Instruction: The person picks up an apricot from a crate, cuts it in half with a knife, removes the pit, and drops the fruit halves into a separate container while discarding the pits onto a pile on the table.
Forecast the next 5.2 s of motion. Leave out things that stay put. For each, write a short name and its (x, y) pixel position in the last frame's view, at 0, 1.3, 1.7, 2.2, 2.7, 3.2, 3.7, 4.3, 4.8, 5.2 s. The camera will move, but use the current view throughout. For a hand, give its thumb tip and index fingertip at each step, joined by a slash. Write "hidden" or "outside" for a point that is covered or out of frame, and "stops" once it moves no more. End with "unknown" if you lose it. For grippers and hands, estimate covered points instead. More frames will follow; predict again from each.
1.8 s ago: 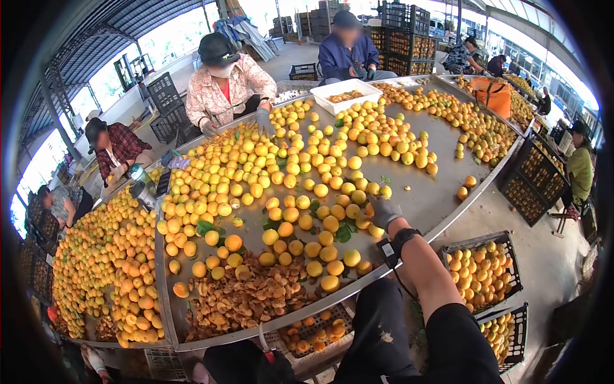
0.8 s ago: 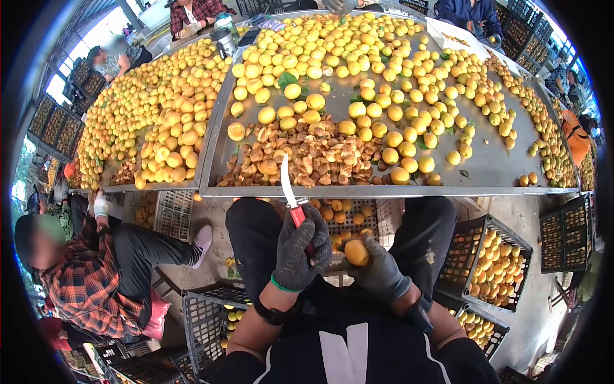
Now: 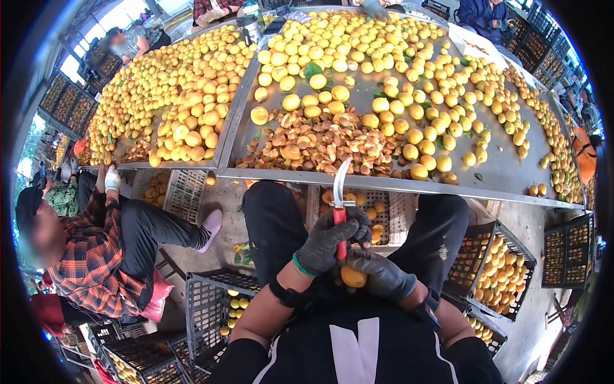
red-handled curved knife: (340, 206) (352, 255) (344, 252) (349, 257) (359, 239) (355, 255) (361, 264) (360, 270) (361, 266) (363, 254)
orange apricot: (354, 276) (370, 247) (362, 249) (363, 252) (373, 242) (403, 237) (399, 249) (397, 249) (396, 248) (396, 242)
left hand: (354, 225)/(362, 217) (356, 268)/(351, 250) (349, 262)/(342, 246) (345, 266)/(343, 245) (365, 258)/(360, 232) (364, 269)/(360, 240) (366, 276)/(359, 254) (361, 276)/(355, 261) (355, 272)/(358, 255) (361, 263)/(360, 246)
right hand: (351, 260)/(337, 262) (362, 264)/(365, 235) (358, 261)/(361, 236) (356, 263)/(361, 240) (373, 249)/(370, 227) (395, 258)/(400, 222) (383, 274)/(398, 234) (382, 274)/(395, 238) (378, 272)/(395, 238) (380, 262)/(394, 226)

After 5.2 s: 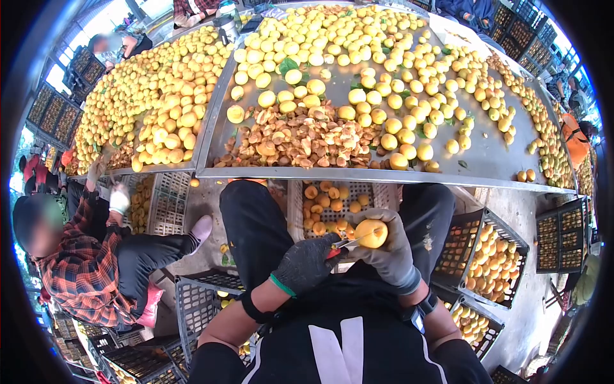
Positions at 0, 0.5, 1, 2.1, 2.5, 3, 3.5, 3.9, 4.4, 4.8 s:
red-handled curved knife: (341, 248) (344, 242) (343, 238) (331, 238) (340, 250) (331, 241) (315, 216) (310, 201) (301, 194) (321, 200)
orange apricot: (371, 233) (364, 225) (359, 223) (354, 232) (343, 248) (344, 239) (344, 222) (339, 209) (356, 207) (339, 219)
left hand: (339, 257)/(338, 239) (347, 251)/(339, 232) (344, 246)/(335, 227) (343, 255)/(330, 216) (351, 272)/(348, 224) (360, 257)/(349, 217) (352, 224)/(347, 202) (344, 208)/(345, 197) (327, 200)/(334, 188) (338, 208)/(346, 200)
right hand: (356, 254)/(369, 217) (371, 238)/(359, 207) (372, 233)/(352, 208) (366, 222)/(348, 221) (334, 254)/(333, 232) (347, 236)/(354, 206) (368, 206)/(353, 210) (362, 196)/(347, 195) (364, 196)/(350, 195) (345, 215)/(336, 201)

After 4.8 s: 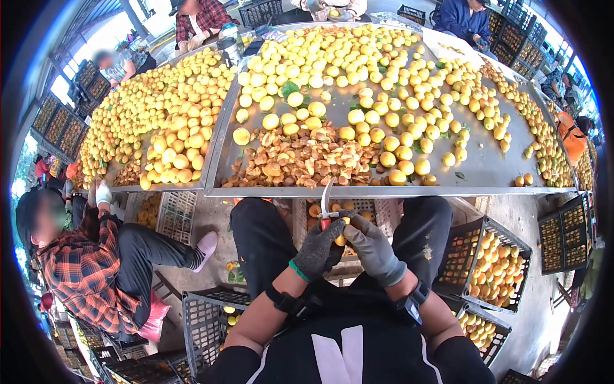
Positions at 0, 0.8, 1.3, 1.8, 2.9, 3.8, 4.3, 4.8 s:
red-handled curved knife: (325, 216) (308, 215) (288, 215) (283, 224) (294, 223) (308, 212) (273, 217) (281, 225)
orange apricot: (342, 233) (341, 280) (343, 265) (344, 261) (344, 266) (345, 270) (353, 250) (368, 214)
left hand: (341, 223)/(348, 216) (334, 229)/(340, 212) (314, 210)/(314, 201) (305, 216)/(304, 209) (317, 217)/(319, 212) (326, 198)/(324, 205) (275, 201)/(275, 209) (283, 208)/(285, 213)
right hand: (347, 229)/(339, 217) (338, 266)/(327, 265) (337, 272)/(333, 255) (337, 270)/(335, 249) (336, 275)/(336, 253) (334, 278)/(339, 260) (355, 231)/(346, 229) (357, 219)/(354, 217)

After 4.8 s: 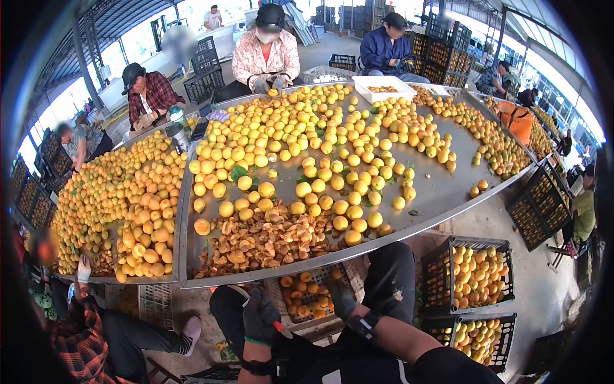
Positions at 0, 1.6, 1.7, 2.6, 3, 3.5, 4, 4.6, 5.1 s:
red-handled curved knife: (257, 307) (277, 291) (291, 298) (325, 326) (327, 328) (329, 326) (315, 310) (321, 327) (318, 327)
yellow apricot: hidden (349, 235) (335, 268) (337, 318) (340, 324) (338, 322) (343, 314) (350, 303) (346, 304)
left hand: (254, 292)/(257, 296) (294, 290)/(295, 292) (298, 289)/(299, 290) (328, 333)/(321, 320) (321, 334)/(318, 324) (328, 336)/(321, 316) (328, 320)/(316, 298) (331, 331)/(322, 317) (323, 331)/(316, 322)
right hand: (326, 283)/(323, 281) (352, 242)/(340, 220) (333, 274)/(323, 255) (331, 338)/(326, 311) (334, 342)/(328, 317) (330, 337)/(329, 312) (342, 314)/(332, 308) (358, 306)/(346, 285) (361, 303)/(337, 282)

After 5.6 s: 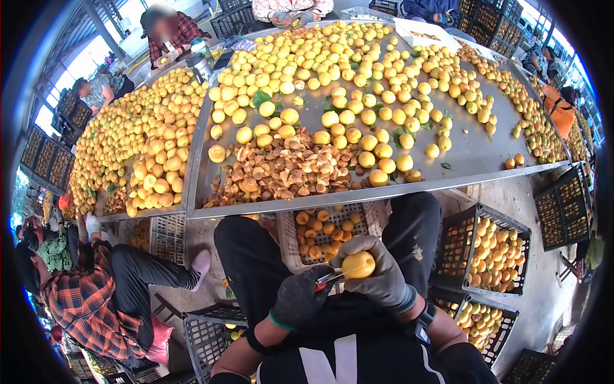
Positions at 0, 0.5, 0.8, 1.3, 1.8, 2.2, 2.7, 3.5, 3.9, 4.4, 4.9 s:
red-handled curved knife: (328, 281) (328, 286) (328, 281) (330, 268) (327, 257) (325, 257) (326, 258) (318, 253) (313, 257) (307, 266) (303, 269)
yellow apricot: (358, 266) (355, 270) (350, 270) (345, 256) (339, 247) (334, 244) (336, 244) (339, 237) (343, 251) (342, 260) (359, 257)
left hand: (329, 283)/(325, 272) (325, 290)/(324, 274) (326, 281)/(329, 261) (333, 276)/(327, 259) (327, 267)/(319, 249) (325, 265)/(318, 249) (324, 263)/(316, 244) (317, 261)/(313, 249) (328, 272)/(312, 238) (322, 276)/(312, 247) (315, 277)/(308, 265)
right hand: (345, 289)/(350, 251) (343, 294)/(349, 257) (338, 290)/(349, 255) (345, 271)/(339, 235) (332, 261)/(335, 231) (344, 245)/(331, 227) (341, 253)/(327, 231) (339, 242)/(333, 229) (356, 247)/(338, 253) (359, 250)/(333, 249) (354, 266)/(349, 248)

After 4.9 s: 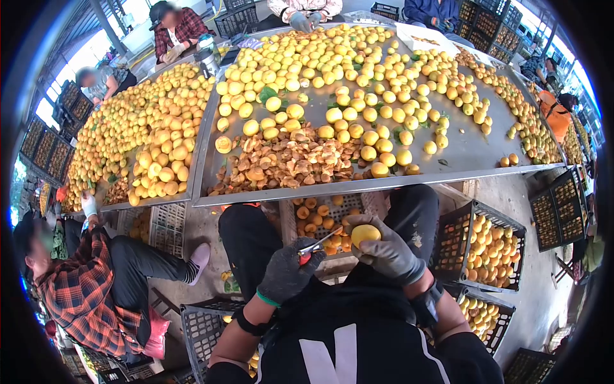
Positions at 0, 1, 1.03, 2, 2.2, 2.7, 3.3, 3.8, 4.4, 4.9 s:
red-handled curved knife: (312, 250) (335, 274) (335, 275) (339, 271) (338, 282) (328, 266) (334, 282) (317, 240) (333, 245) (317, 218)
yellow apricot: (366, 236) (362, 257) (361, 257) (343, 265) (340, 265) (339, 256) (343, 261) (339, 235) (354, 234) (343, 222)
left hand: (323, 257)/(316, 246) (341, 277)/(339, 256) (341, 277)/(339, 256) (344, 273)/(339, 241) (336, 269)/(349, 255) (345, 267)/(345, 249) (342, 275)/(353, 250) (347, 241)/(341, 219) (359, 243)/(361, 221) (341, 218)/(337, 211)
right hand: (362, 243)/(355, 228) (345, 276)/(352, 243) (343, 278)/(351, 243) (328, 279)/(326, 251) (327, 281)/(321, 254) (323, 263)/(335, 240) (324, 281)/(330, 250) (336, 231)/(350, 208) (330, 245)/(356, 209) (354, 196)/(342, 210)

